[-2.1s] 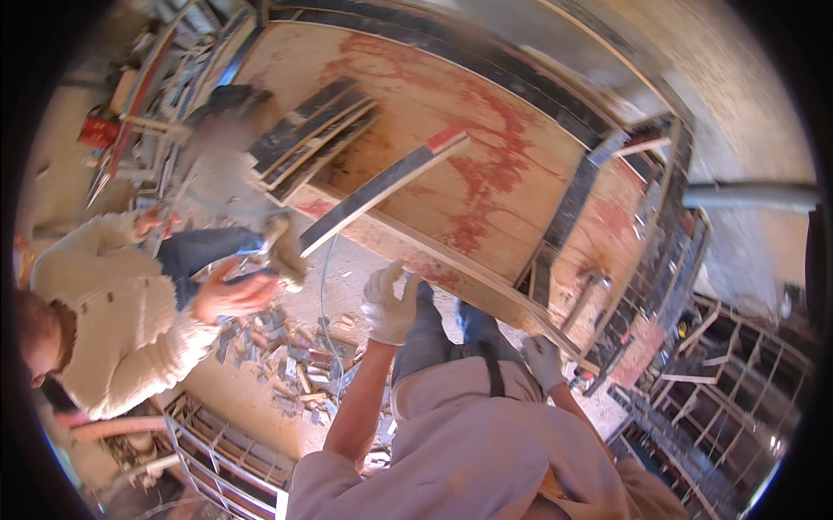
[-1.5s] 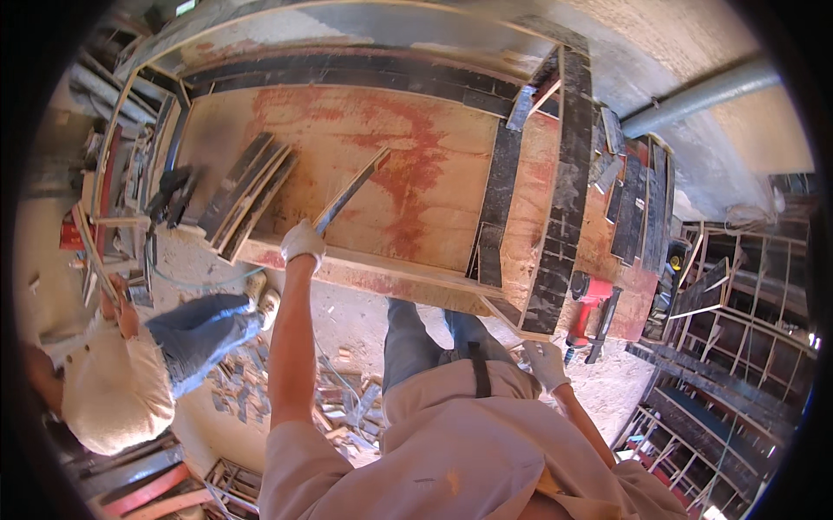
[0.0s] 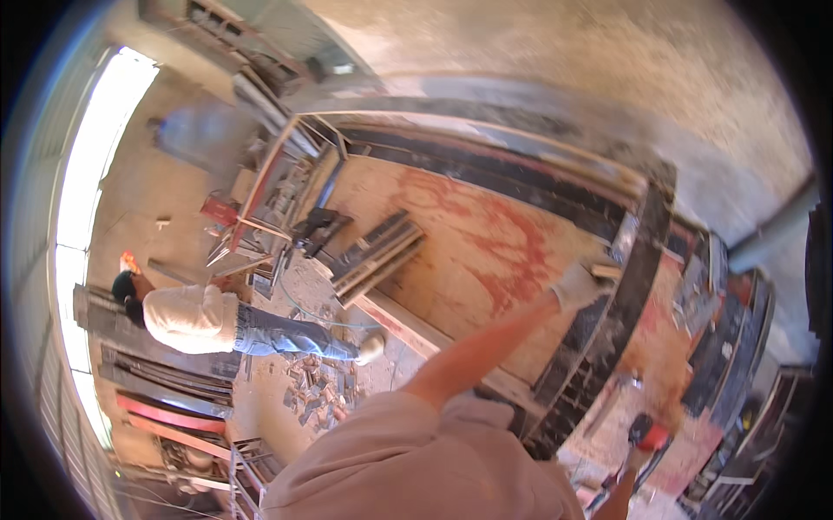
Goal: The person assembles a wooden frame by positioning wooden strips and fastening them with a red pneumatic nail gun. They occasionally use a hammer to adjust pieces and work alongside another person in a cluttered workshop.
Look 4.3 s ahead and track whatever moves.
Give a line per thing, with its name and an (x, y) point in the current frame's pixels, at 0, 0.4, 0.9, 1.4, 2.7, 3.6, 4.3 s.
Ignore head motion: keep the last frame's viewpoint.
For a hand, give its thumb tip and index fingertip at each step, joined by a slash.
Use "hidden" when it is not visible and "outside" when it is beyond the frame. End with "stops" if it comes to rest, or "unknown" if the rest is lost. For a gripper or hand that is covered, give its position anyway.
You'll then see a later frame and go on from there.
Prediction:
red pneumatic nail gun: (646, 439) hidden hidden hidden (689, 387) (698, 288) (700, 285)
black wooden strip with red end: (601, 272) (634, 265) (639, 263) (642, 258) (605, 275) (610, 276) (612, 273)
left hand: (612, 288)/(616, 276) (639, 271)/(646, 267) (648, 280)/(659, 267) (588, 238)/(594, 221) (619, 256)/(648, 270) (629, 258)/(662, 270) (630, 255)/(663, 264)
right hand: (631, 409)/(656, 416) (593, 324)/(621, 321) (580, 302)/(601, 302) (584, 289)/(597, 291) (670, 429)/(666, 431) (693, 356)/(695, 352) (687, 368)/(693, 373)

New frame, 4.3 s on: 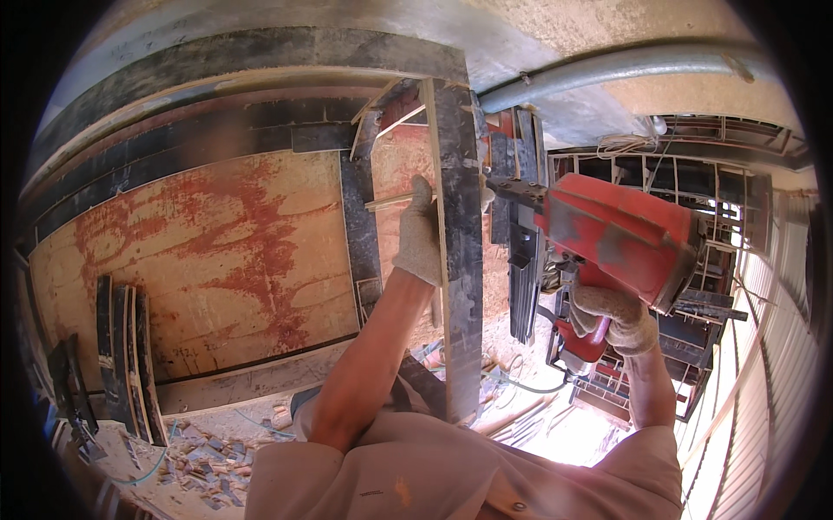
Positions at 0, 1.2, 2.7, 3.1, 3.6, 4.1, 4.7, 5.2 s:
red pneumatic nail gun: (605, 247) (585, 225) (578, 311) (517, 424) (502, 438) (505, 382) (481, 264) (473, 335)
chipped black wooden strip: hidden hidden (162, 259) (178, 260) (273, 334) (285, 429) (353, 491) (371, 506)
left hand: (416, 172)/(465, 169) (419, 175)/(458, 178) (288, 270)/(268, 256) (211, 241)/(200, 217) (256, 263)/(247, 260) (263, 375)/(256, 365) (345, 476)/(336, 477) (374, 493)/(375, 488)
right hand: (581, 299)/(585, 295) (579, 280)/(576, 280) (574, 328)/(578, 337) (509, 426)/(511, 431) (481, 422)/(477, 415) (487, 353)/(488, 353) (466, 251)/(474, 247) (422, 316)/(425, 318)

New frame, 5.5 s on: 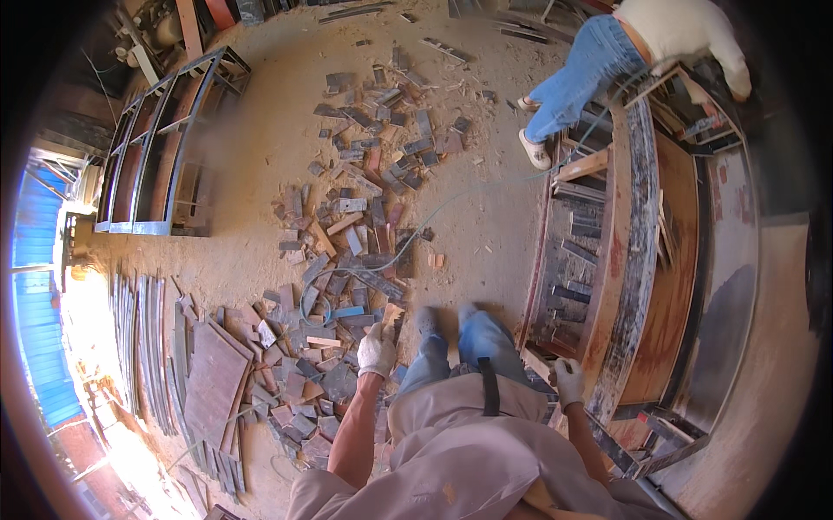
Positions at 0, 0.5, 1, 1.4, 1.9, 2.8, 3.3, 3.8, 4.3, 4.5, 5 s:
red pneumatic nail gun: (571, 480) (571, 480) (571, 480) (571, 480) (571, 480) (571, 480) (571, 480) (571, 480) (571, 480) (571, 480) (552, 475)
chipped black wooden strip: (389, 320) (307, 266) (294, 130) (292, 119) (291, 107) (457, 137) (557, 271) (621, 349) (629, 336) stops
short black wooden block: hidden hidden (374, 35) (374, 35) (347, 59) (553, 110) (623, 316) (682, 386) (628, 396) (623, 389) (613, 367)
left hand: (388, 326)/(385, 328) (308, 275)/(322, 282) (291, 148)/(293, 162) (282, 118)/(280, 123) (282, 116)/(280, 124) (435, 146)/(488, 167) (546, 258)/(535, 294) (591, 349)/(605, 350) (598, 358)/(614, 359) (599, 359)/(619, 358) (603, 350)/(619, 347)
right hand: (557, 360)/(554, 363) (500, 212)/(500, 219) (432, 114)/(434, 120) (384, 90)/(389, 90) (368, 85)/(374, 85) (483, 219)/(502, 187) (504, 327)/(538, 309) (593, 378)/(619, 369) (564, 468)/(565, 474) (552, 466)/(554, 482) (544, 464)/(547, 486)

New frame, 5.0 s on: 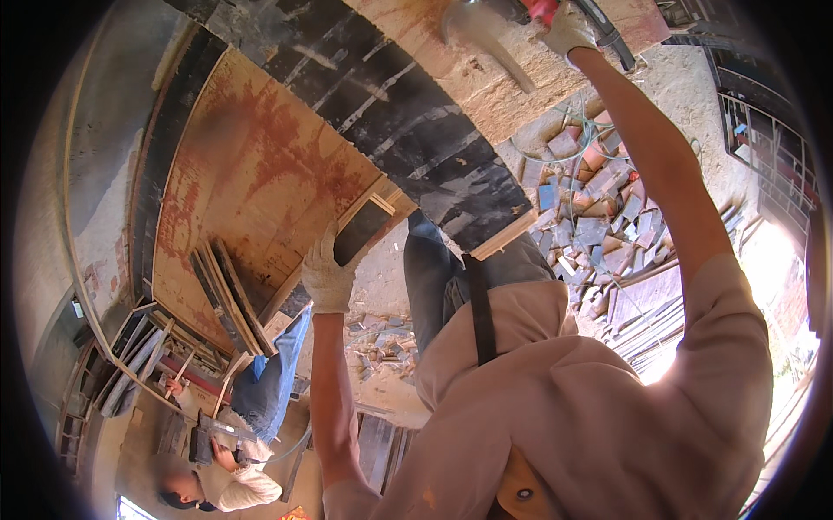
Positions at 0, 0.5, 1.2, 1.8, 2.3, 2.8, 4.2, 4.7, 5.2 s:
red pneumatic nail gun: (547, 10) (581, 43) (482, 292) (434, 270) (445, 266) (489, 270) (458, 247) (487, 234) (595, 232)
chipped black wooden strip: (319, 270) (321, 271) (322, 263) (323, 271) (324, 275) (341, 256) (358, 235) (351, 235) (314, 199)
short black wooden block: (362, 230) (360, 229) (359, 224) (360, 224) (353, 225) (368, 228) (374, 228) (367, 239) (256, 251)
left hand: (366, 251)/(332, 224) (362, 247)/(333, 225) (364, 240)/(334, 220) (368, 238)/(337, 219) (370, 232)/(339, 215) (398, 218)/(365, 192) (390, 224)/(362, 198) (388, 226)/(359, 199) (340, 183)/(302, 172)
right hand: (536, 31)/outside (566, 45)/(569, 35) (488, 301)/(489, 274) (459, 292)/(449, 251) (466, 286)/(451, 239) (510, 303)/(499, 268) (470, 276)/(455, 245) (504, 275)/(495, 249) (579, 258)/(587, 239)

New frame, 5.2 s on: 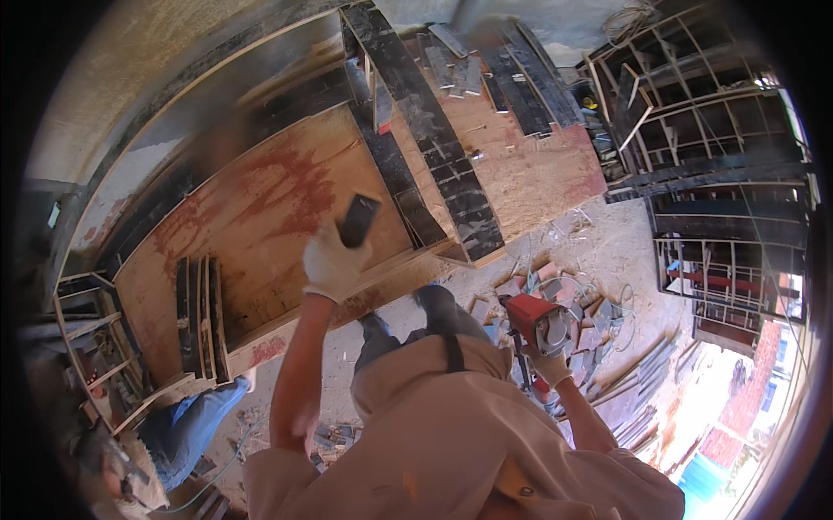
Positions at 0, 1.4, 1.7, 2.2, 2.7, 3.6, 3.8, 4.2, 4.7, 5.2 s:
red pneumatic nail gun: (534, 321) (561, 241) (565, 243) (564, 228) (574, 218) (578, 144) (572, 134) (567, 131) (566, 124) (562, 140)
chipped black wooden strip: (346, 247) (382, 140) (404, 156) (407, 179) (411, 180) (404, 174) (404, 170) stops
short black wooden block: (358, 221) (385, 128) (392, 136) (409, 156) (429, 180) (418, 173) stops
left hand: (371, 242)/(345, 226) (410, 141)/(403, 129) (431, 143)/(432, 128) (450, 168)/(446, 152) (440, 169)/(428, 151) (442, 166)/(466, 159) (421, 160)/(458, 152) (423, 165)/(463, 157) (422, 163)/(462, 156) (405, 162)/(468, 155)
right hand: (521, 349)/(527, 334) (547, 269)/(550, 272) (550, 270)/(550, 275) (550, 256)/(551, 263) (558, 253)/(560, 263) (566, 201)/(559, 183) (565, 194)/(565, 186) (564, 191)/(562, 180) (557, 186)/(553, 169) (563, 206)/(548, 183)

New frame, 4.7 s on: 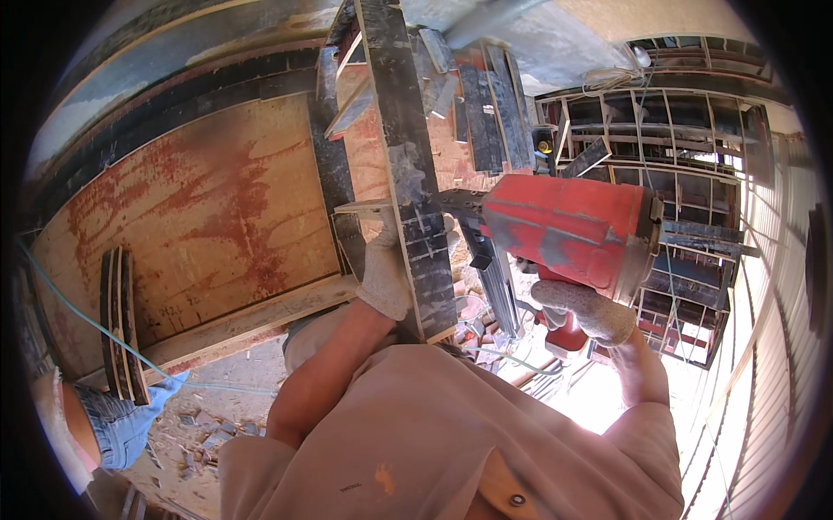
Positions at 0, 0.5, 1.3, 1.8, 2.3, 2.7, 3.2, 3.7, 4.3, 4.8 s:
red pneumatic nail gun: (562, 237) (547, 241) (555, 244) (556, 244) (569, 235) (483, 281) (447, 366) (433, 417) (427, 389) (392, 339)
black plywood strip: hidden hidden hidden hidden hidden (118, 326) (118, 326) (122, 288) (137, 269) (171, 190)
left hand: (386, 208)/(430, 209) (368, 205)/(436, 209) (356, 211)/(434, 210) (356, 211)/(432, 210) (366, 203)/(433, 206) (258, 287)/(255, 278) (173, 236)/(156, 238) (134, 270)/(128, 277) (143, 262)/(132, 265) (168, 152)/(157, 144)
right hand: (535, 294)/(534, 276) (529, 307)/(519, 275) (535, 304)/(533, 259) (537, 303)/(533, 252) (548, 287)/(550, 247) (472, 305)/(475, 305) (438, 371)/(437, 371) (418, 412)/(417, 411) (413, 410)/(411, 409) (382, 357)/(382, 359)

